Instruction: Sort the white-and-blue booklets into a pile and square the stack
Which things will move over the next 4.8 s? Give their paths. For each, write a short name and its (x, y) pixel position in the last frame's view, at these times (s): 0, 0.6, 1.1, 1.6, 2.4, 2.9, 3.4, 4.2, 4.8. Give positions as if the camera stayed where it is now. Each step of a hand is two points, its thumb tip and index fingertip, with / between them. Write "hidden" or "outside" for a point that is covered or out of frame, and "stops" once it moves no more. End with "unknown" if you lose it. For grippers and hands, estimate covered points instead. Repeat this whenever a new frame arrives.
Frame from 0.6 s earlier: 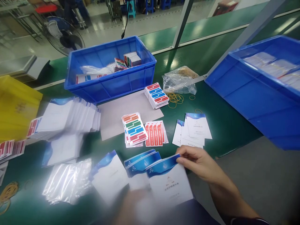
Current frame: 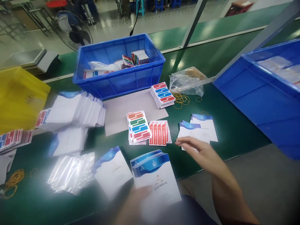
stack of white-and-blue booklets: (154, 179) (146, 177) (151, 179) (156, 180) (149, 178) (151, 179) (153, 179) (149, 178) (145, 172)
white-and-blue booklet: (157, 184) (161, 185) (173, 182) (191, 137) (191, 137) (191, 137) hidden hidden hidden
white-and-blue booklet: hidden hidden hidden (164, 182) (167, 181) (182, 172) (190, 137) hidden hidden
white-and-blue booklet: hidden hidden hidden hidden hidden hidden (158, 184) (195, 151) (194, 137)
white-and-blue booklet: hidden hidden hidden hidden hidden hidden hidden (151, 181) (165, 181)
right hand: (183, 143)/(178, 142) (168, 159)/(174, 166) (184, 153)/(188, 161) (194, 132)/(189, 131) (165, 158)/(164, 159) (183, 150)/(187, 152) (189, 135)/(186, 133) (207, 133)/(206, 137) (173, 158)/(178, 165)

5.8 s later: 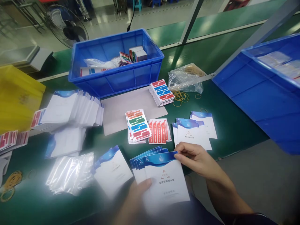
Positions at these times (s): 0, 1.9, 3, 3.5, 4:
stack of white-and-blue booklets: (151, 177) (147, 170) (109, 176) (104, 174) (116, 177)
left hand: (152, 177)/(157, 171) (135, 164)/(137, 159) (89, 188)/(86, 178) unknown
right hand: (174, 153)/(179, 159) (214, 127)/(212, 128) (108, 159)/(106, 148) (103, 165)/(107, 150) (115, 160)/(118, 142)

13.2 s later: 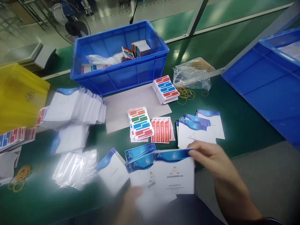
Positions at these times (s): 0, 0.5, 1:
stack of white-and-blue booklets: (144, 174) (152, 176) hidden
white-and-blue booklet: (174, 173) (195, 130) (195, 130)
white-and-blue booklet: hidden (157, 181) (169, 178)
left hand: (139, 179)/(144, 182) (148, 186)/(149, 174) unknown
right hand: (187, 149)/(188, 156) (180, 141)/(177, 141) (181, 152)/(184, 158)

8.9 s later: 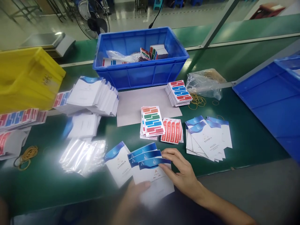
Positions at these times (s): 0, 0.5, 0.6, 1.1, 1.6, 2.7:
stack of white-and-blue booklets: (148, 170) (128, 169) (124, 169) (120, 165) (129, 162) (157, 162)
white-and-blue booklet: (156, 179) (150, 136) (140, 127) (130, 128) stops
white-and-blue booklet: hidden hidden hidden (120, 167) (135, 161) (208, 132)
right hand: (162, 164)/(160, 157) (155, 120)/(155, 117) (142, 111)/(144, 110) (124, 138)/(124, 138) (142, 150)/(148, 155) (208, 137)/(202, 134)

